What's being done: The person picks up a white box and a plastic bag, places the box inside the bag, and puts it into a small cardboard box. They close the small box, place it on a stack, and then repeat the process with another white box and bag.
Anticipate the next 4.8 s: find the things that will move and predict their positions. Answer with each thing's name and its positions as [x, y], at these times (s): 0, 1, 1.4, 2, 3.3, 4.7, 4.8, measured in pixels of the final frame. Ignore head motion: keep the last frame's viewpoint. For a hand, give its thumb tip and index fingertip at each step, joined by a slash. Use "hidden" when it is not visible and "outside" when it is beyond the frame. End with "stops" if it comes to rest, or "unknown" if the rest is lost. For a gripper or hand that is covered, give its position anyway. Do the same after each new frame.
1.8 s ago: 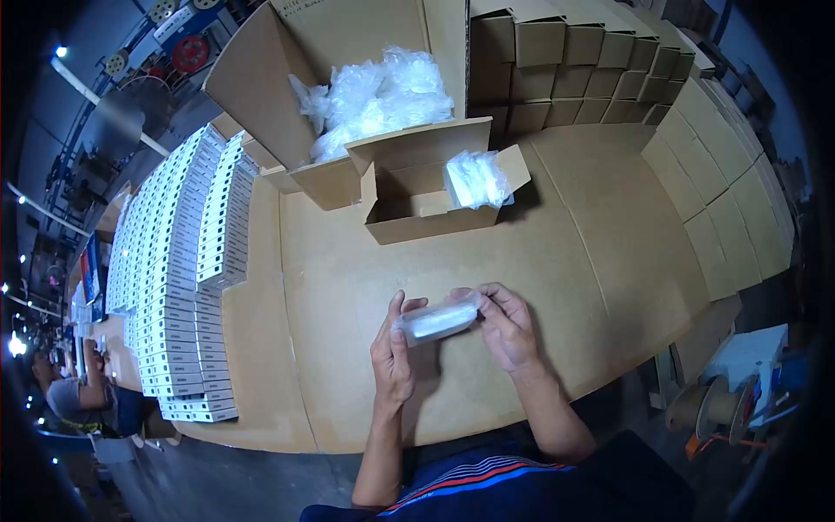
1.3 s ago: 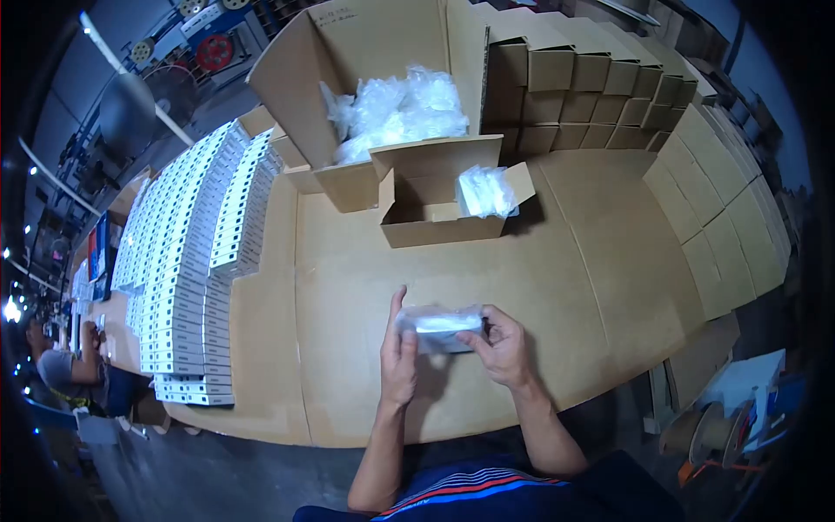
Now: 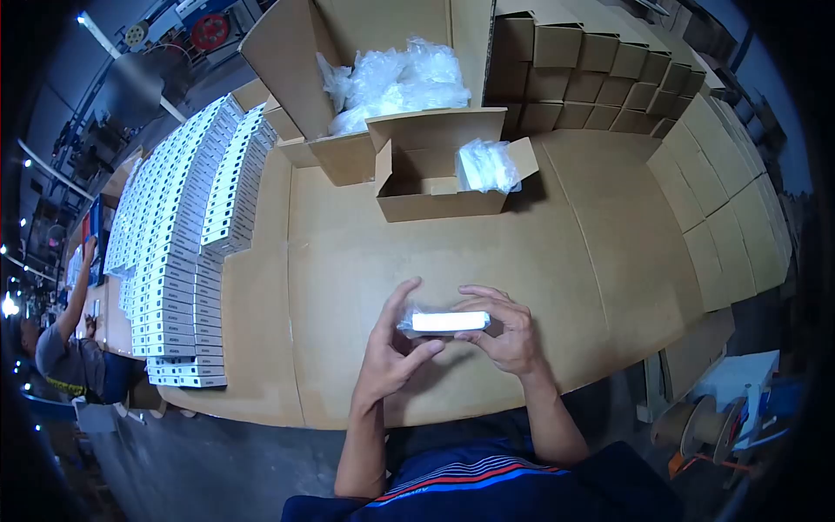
white square box: [450, 322] [469, 148] [466, 156] [463, 169] stops
clear plastic bag: [442, 322] [469, 144] [464, 151] [463, 165] stops
white square box: hidden hidden hidden hidden [218, 253] [405, 22] [398, 22]
left hand: [436, 335]/[420, 283] [438, 210]/[431, 183] [445, 202]/[444, 185] [442, 215]/[444, 198] [224, 268]/[216, 255] [341, 46]/[345, 42] [345, 41]/[348, 37]
right hand: [455, 338]/[460, 315] [471, 174]/[482, 165] [463, 173]/[468, 158] [466, 177]/[470, 176] [250, 235]/[226, 221] [387, 46]/[386, 29] [374, 52]/[378, 30]

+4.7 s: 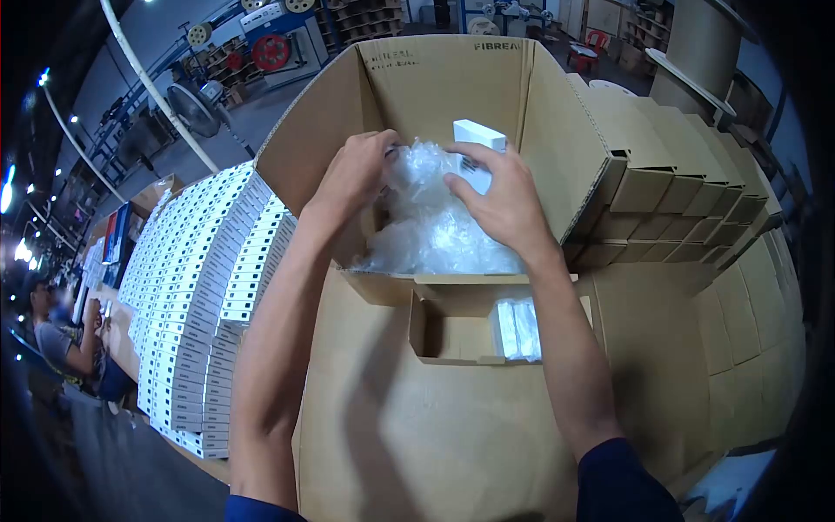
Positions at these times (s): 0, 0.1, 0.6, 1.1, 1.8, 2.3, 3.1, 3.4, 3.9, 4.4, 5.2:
white square box: [478, 147] [468, 142] [488, 137] [505, 147] [482, 376] [465, 442] [466, 452] [466, 458] [483, 452] [523, 460] [465, 467]
clear plastic bag: [415, 172] [427, 167] [435, 160] [419, 130] [422, 428] [407, 475] [423, 451] [435, 484] [430, 449] [439, 466] [438, 485]
left hand: [392, 156]/[398, 148] [398, 154]/[403, 146] [442, 146]/[424, 134] [396, 104]/[412, 116] [417, 429]/[404, 407] [355, 477]/[338, 468] [385, 449]/[371, 430] [430, 482]/[421, 471] [425, 463]/[409, 440] [435, 480]/[426, 461] [441, 491]/[434, 464]
right hand: [450, 181]/[452, 151] [432, 183]/[441, 148] [468, 153]/[471, 155] [477, 167]/[481, 169] [450, 425]/[464, 412] [441, 473]/[449, 464] [447, 481]/[455, 464] [446, 484]/[451, 468] [466, 474]/[458, 466] [524, 476]/[523, 470] [454, 490]/[475, 480]

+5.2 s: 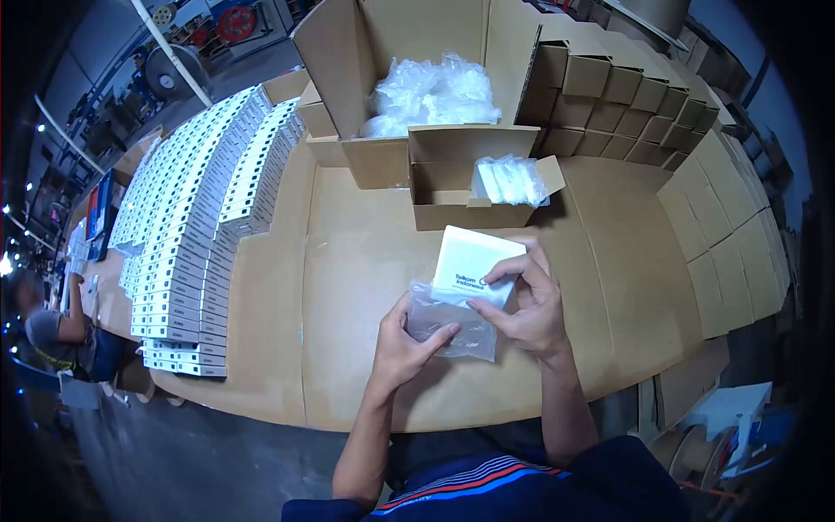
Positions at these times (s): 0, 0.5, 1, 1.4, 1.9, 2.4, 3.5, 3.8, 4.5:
white square box: [478, 268] [452, 280] [433, 290] [423, 284] [435, 305] [441, 310] [442, 311] [443, 315] [478, 165]
clear plastic bag: [451, 322] [452, 334] [442, 337] [437, 330] [435, 299] [441, 308] [441, 313] [443, 319] [478, 161]
left hand: [456, 326]/[443, 299] [412, 304]/[432, 299] [402, 302]/[417, 291] [385, 298]/[399, 276] [395, 309]/[384, 255] [424, 308]/[409, 274] [417, 306]/[413, 277] [428, 322]/[430, 307] [469, 235]/[463, 194]
right hand: [470, 304]/[490, 278] [471, 300]/[464, 276] [460, 281]/[445, 274] [453, 307]/[457, 295] [466, 296]/[463, 291] [472, 280]/[476, 277] [455, 317]/[451, 298] [461, 323]/[457, 295] [487, 185]/[496, 175]

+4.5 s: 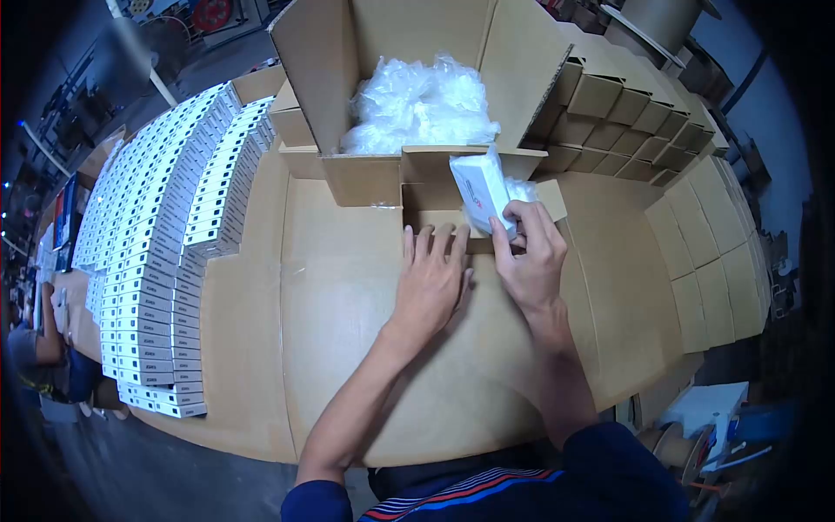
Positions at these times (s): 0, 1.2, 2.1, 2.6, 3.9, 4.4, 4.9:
white square box: [481, 194] [471, 209] stops
clear plastic bag: [483, 191] [473, 207] stops
white square box: hidden hidden [205, 260] [420, 65] [489, 43] [487, 40] [513, 133]
clear plastic bag: hidden hidden hidden hidden [442, 39] [442, 44] [440, 172]
left hand: [466, 270]/[463, 226] [294, 286]/[276, 257] [213, 281]/[202, 269] [349, 133]/[348, 115] [395, 20]/[379, 22] [400, 50]/[377, 34] [432, 127]/[420, 124]
right hand: [494, 222]/[506, 212] [375, 264]/[368, 223] [228, 264]/[218, 225] [422, 100]/[403, 101] [470, 52]/[469, 58] [475, 48]/[471, 61] [489, 170]/[491, 163]

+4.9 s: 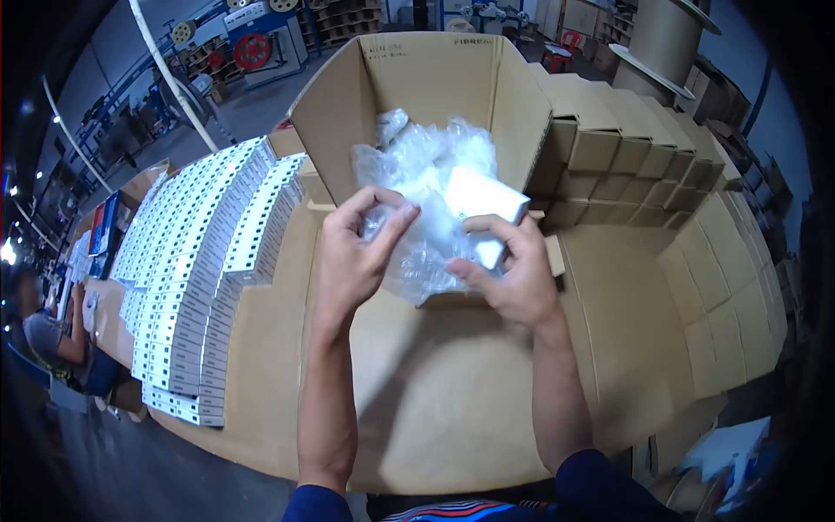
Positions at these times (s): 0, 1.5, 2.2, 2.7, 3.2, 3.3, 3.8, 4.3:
white square box: [484, 209] [477, 381] [481, 403] [481, 401] [501, 378] [528, 356] [460, 389] [441, 392]
clear plastic bag: [420, 245] [448, 419] [443, 418] [436, 412] [429, 404] [434, 403] [442, 410] [441, 418]
left hand: [413, 209]/[406, 205] [447, 400]/[450, 394] [435, 381]/[422, 376] [399, 362]/[403, 366] [441, 417]/[422, 386] [443, 419]/[424, 389] [451, 420]/[432, 389] [412, 400]/[432, 386]
right hand: [460, 244]/[467, 236] [457, 404]/[468, 399] [464, 422]/[471, 417] [466, 423]/[473, 415] [495, 407]/[498, 382] [526, 384]/[544, 349] [473, 393]/[494, 376] [455, 377]/[461, 366]

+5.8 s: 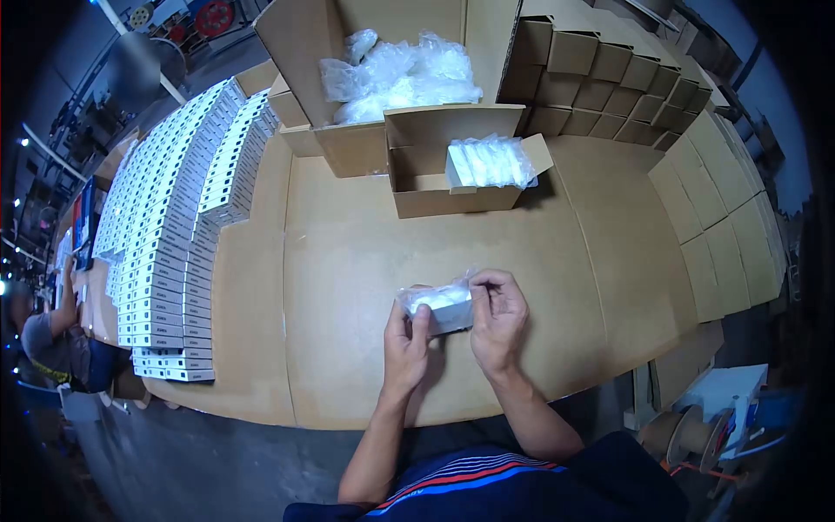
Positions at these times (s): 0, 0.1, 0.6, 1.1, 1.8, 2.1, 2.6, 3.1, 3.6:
white square box: [441, 311] [442, 310] [433, 311] [434, 307] [450, 164] [442, 152] [441, 168] [431, 170] [431, 170]
clear plastic bag: [438, 304] [438, 306] [434, 302] [433, 310] [449, 161] [441, 149] [442, 164] [430, 167] [430, 167]
left hand: [425, 307]/[425, 290] [414, 300]/[427, 295] [392, 291]/[412, 293] [420, 319]/[420, 297] [410, 236]/[400, 187] [410, 229]/[397, 185] [408, 232]/[395, 188] [288, 236]/[263, 204] [223, 228]/[203, 203]
right hand: [470, 283]/[470, 277] [468, 291]/[465, 284] [447, 320]/[441, 296] [449, 318]/[444, 293] [468, 186]/[481, 170] [456, 174]/[461, 159] [450, 178]/[456, 179] [341, 206]/[326, 171] [250, 208]/[224, 182]

